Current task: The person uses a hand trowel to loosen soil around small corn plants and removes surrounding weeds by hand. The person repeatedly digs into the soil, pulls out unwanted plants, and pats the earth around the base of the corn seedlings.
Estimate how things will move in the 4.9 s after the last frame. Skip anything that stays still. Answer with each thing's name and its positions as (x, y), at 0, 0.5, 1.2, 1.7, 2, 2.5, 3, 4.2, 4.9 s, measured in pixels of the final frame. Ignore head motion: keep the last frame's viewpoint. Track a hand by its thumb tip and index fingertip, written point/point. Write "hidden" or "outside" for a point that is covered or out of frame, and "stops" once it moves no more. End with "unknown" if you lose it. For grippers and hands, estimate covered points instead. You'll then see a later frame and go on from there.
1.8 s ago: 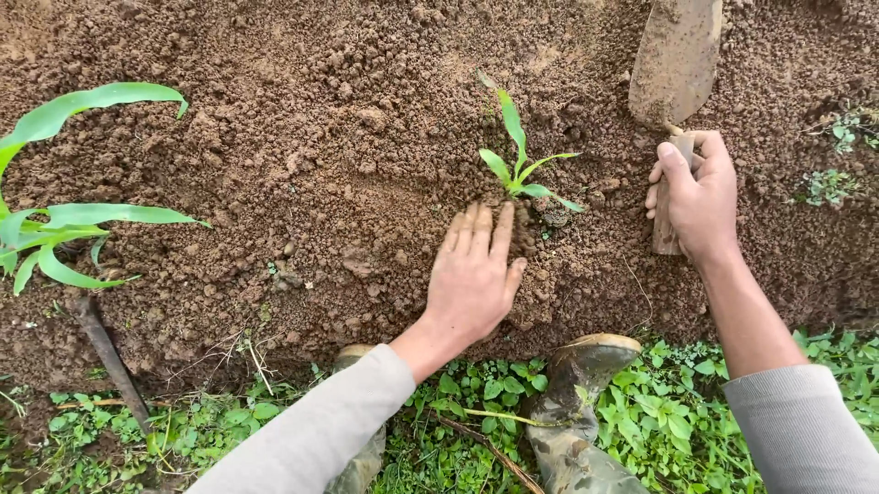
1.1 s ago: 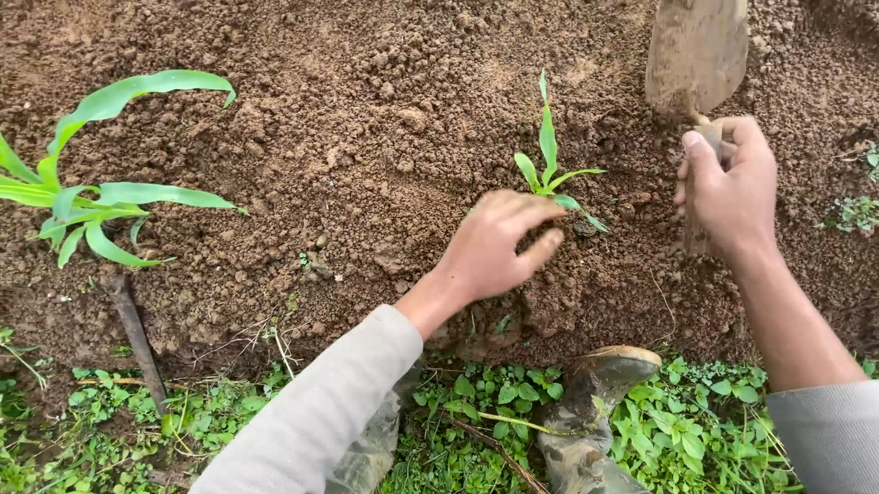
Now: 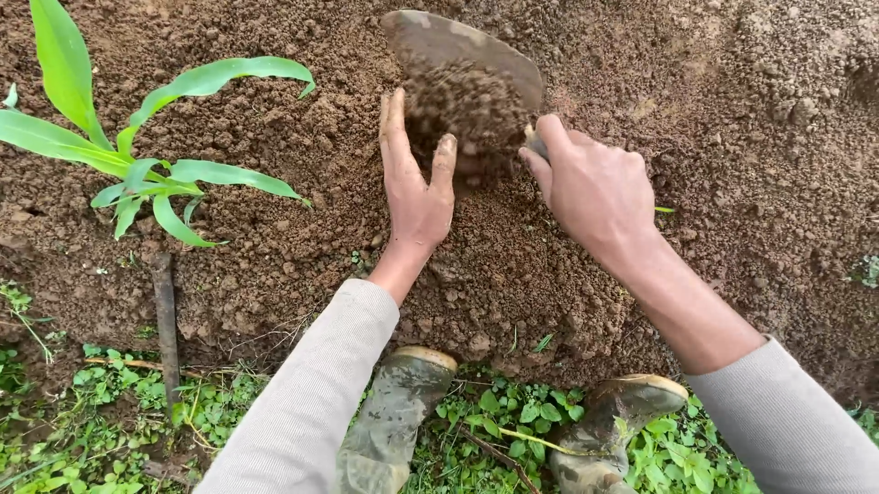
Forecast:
metal hand trowel with wooden handle: (483, 80) (586, 49) (571, 63) (756, 137) (740, 162) (752, 161) (753, 159) (803, 158) (820, 162)
left hand: (449, 135)/(399, 88) (444, 134)/(415, 98) (454, 120)/(429, 100) (551, 233)/(542, 192) (600, 278)/(590, 245) (667, 228)/(677, 197) (724, 304)/(679, 232) (689, 216)/(727, 229) (687, 351)/(693, 278)
right hand: (522, 152)/(544, 151) (583, 107)/(605, 104) (614, 169)/(633, 162) (761, 215)/(767, 232) (737, 233)/(739, 235) (742, 232)/(742, 232) (742, 232)/(738, 235) (798, 218)/(789, 212) (809, 242)/(831, 242)

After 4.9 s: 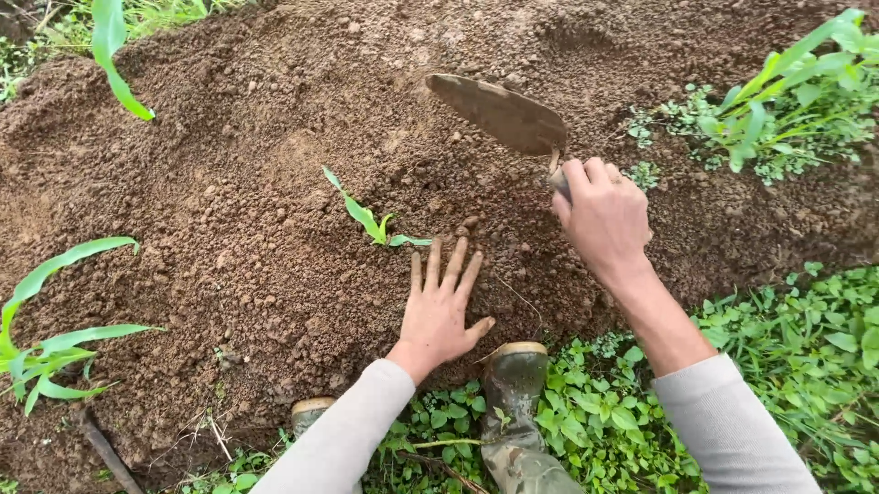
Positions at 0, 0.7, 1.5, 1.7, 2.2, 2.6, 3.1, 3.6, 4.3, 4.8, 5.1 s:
metal hand trowel with wooden handle: (522, 128) (838, 212) (865, 319) outside outside outside (857, 6) (867, 1) outside (854, 57) (827, 126)
left hand: (493, 321)/(478, 257) (488, 324)/(486, 252) (497, 319)/(488, 247) (497, 312)/(487, 245) (489, 312)/(481, 256) (490, 307)/(475, 255) (607, 220)/(538, 195) (689, 182)/(625, 142) (741, 127)/(683, 93) (702, 133)/(684, 95) (692, 143)/(682, 90)
right hand: (554, 189)/(570, 182) (829, 275)/(817, 289) (834, 392)/(835, 403) outside outside outside (858, 68)/(876, 69) (863, 57)/(860, 66) outside outside outside

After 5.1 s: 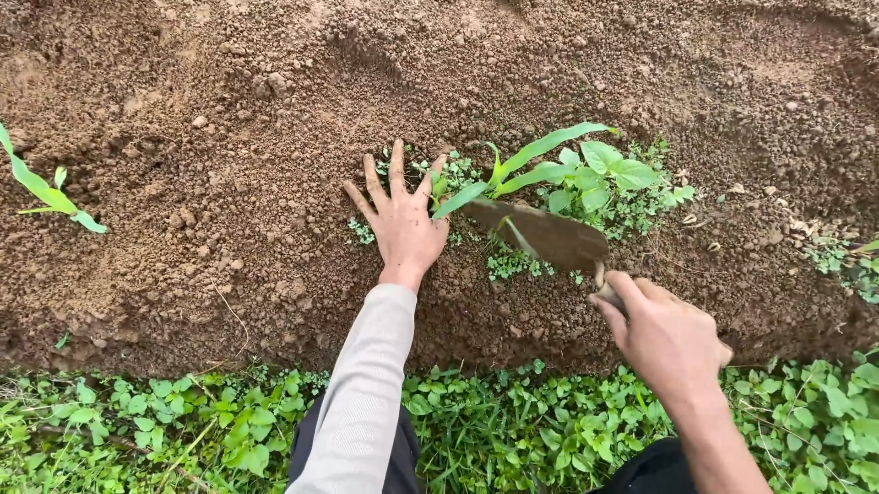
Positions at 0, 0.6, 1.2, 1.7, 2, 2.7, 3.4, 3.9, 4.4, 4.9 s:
metal hand trowel with wooden handle: (560, 243) (568, 197) (562, 200) (549, 207) (541, 203) (544, 197) (532, 205) (534, 202) (512, 205) (495, 256)
small leafy weed sprig: (442, 187) (442, 187) (413, 228) (346, 257) (369, 246) (440, 239) hidden hidden hidden hidden
left hand: (449, 215)/(442, 158) (458, 202)/(475, 184) (419, 224)/(415, 242) (372, 258)/(340, 228) (374, 245)/(374, 229) (439, 231)/(437, 231) (431, 239)/(422, 202) (464, 258)/(448, 266) (489, 278)/(466, 280) (479, 327)/(469, 313)
right hand: (599, 304)/(607, 283) (583, 270)/(598, 253) (577, 260)/(588, 248) (568, 257)/(589, 256) (568, 256)/(582, 258) (569, 261)/(581, 247) (561, 265)/(573, 246) (561, 265)/(572, 246) (547, 267)/(552, 247) (492, 270)/(492, 262)

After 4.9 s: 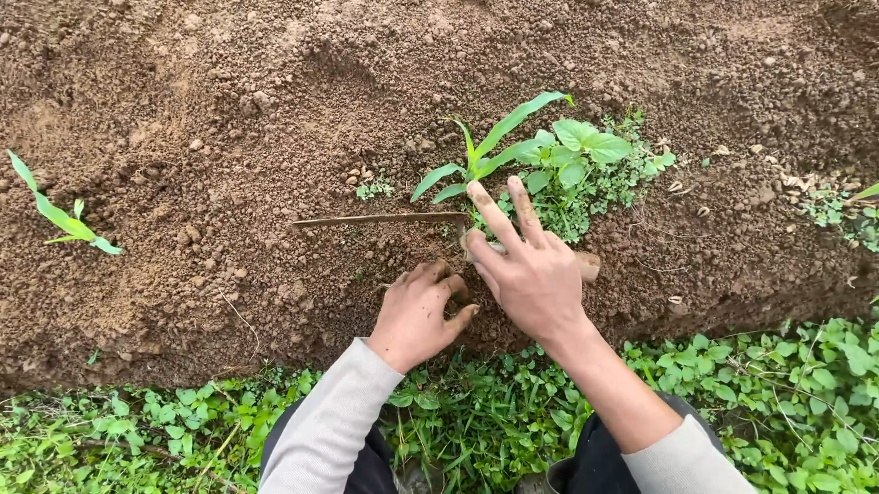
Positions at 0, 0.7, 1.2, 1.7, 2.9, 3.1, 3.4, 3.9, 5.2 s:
metal hand trowel with wooden handle: (433, 222) (415, 204) (401, 223) (402, 218) (402, 218) (402, 218) (402, 218) (402, 218) (593, 62)
small leafy weed sprig: hidden hidden hidden (401, 210) (303, 214) (321, 244) (396, 262) (383, 251) hidden
left hand: (471, 310)/(462, 298) (441, 279)/(424, 254) (429, 271)/(417, 280) (415, 218)/(427, 197) (284, 242)/(312, 208) (336, 307)/(348, 244) (442, 308)/(435, 261) (406, 305)/(419, 253) (386, 191)/(392, 159)
right hand: (473, 252)/(473, 244) (446, 237)/(447, 223) (425, 271)/(451, 264) (406, 316)/(415, 280) (399, 314)/(415, 276) (399, 337)/(402, 284) (401, 339)/(408, 299) (410, 314)/(404, 252) (616, 155)/(601, 165)

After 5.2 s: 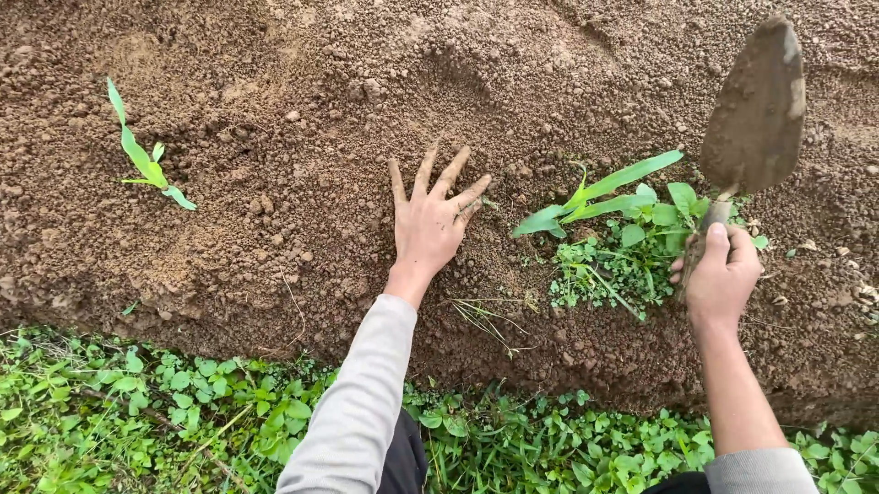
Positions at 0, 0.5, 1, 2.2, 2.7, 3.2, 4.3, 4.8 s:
metal hand trowel with wooden handle: (746, 137) (717, 153) (726, 153) (774, 164) (867, 185) (809, 188) outside outside
large broad-leaved weed: (663, 217) (663, 217) (663, 217) (663, 217) (663, 217) (663, 217) (663, 217) (673, 257)
small tuft of weeds: (566, 284) (566, 284) (566, 284) (572, 268) (610, 437) hidden hidden hidden
left hand: (474, 208)/(491, 178) (452, 207)/(434, 234) (453, 189)/(448, 192) (551, 272)/(566, 267) (628, 457)/(589, 432) (621, 262)/(570, 255) (693, 258)/(673, 210) (652, 258)/(658, 245)
right hand: (720, 228)/(700, 233) (698, 228)/(683, 240) (698, 227)/(685, 238) (709, 229)/(685, 240) (765, 247)/(755, 253) (730, 249)/(723, 264) (804, 254)/(783, 259) (812, 254)/(786, 260)

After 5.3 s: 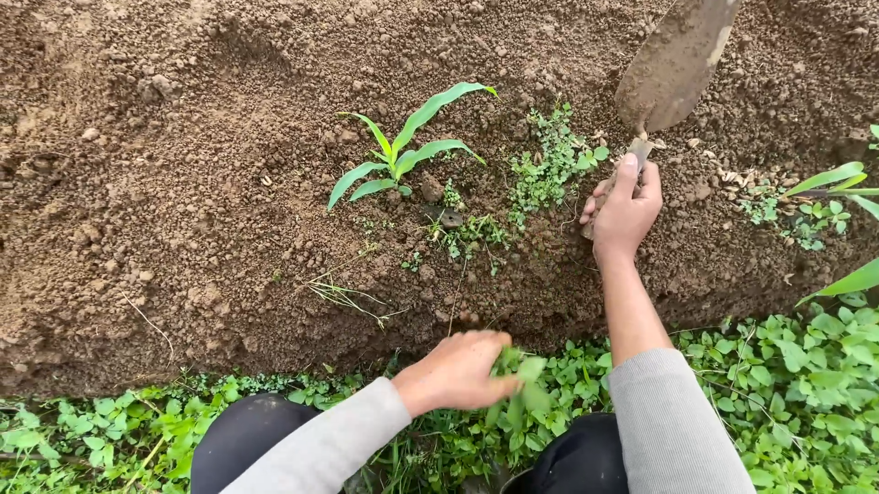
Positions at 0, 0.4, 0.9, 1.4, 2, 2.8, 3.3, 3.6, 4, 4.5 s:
metal hand trowel with wooden handle: (663, 85) (663, 88) (665, 86) (668, 87) (672, 85) (663, 88) (482, 169) (394, 129) (388, 98) (398, 92)
clump of tiny-leaved weeds: (548, 162) (548, 162) (548, 162) (570, 150) (568, 171) hidden hidden hidden hidden hidden
left hand: (522, 388)/(507, 376) (500, 249)/(467, 215) (496, 227)/(487, 235) (564, 196)/(531, 163) (535, 183)/(537, 174) (435, 253)/(429, 233) (454, 242)/(436, 211) (459, 217)/(435, 186) (451, 208)/(453, 203) (423, 251)/(415, 260)
right hand: (632, 156)/(614, 169) (634, 158)/(617, 169) (635, 156)/(617, 168) (638, 157)/(618, 168) (638, 156)/(618, 166) (635, 157)/(619, 163) (552, 201)/(558, 169) (460, 139)/(471, 116) (459, 120)/(468, 89) (467, 122)/(479, 91)

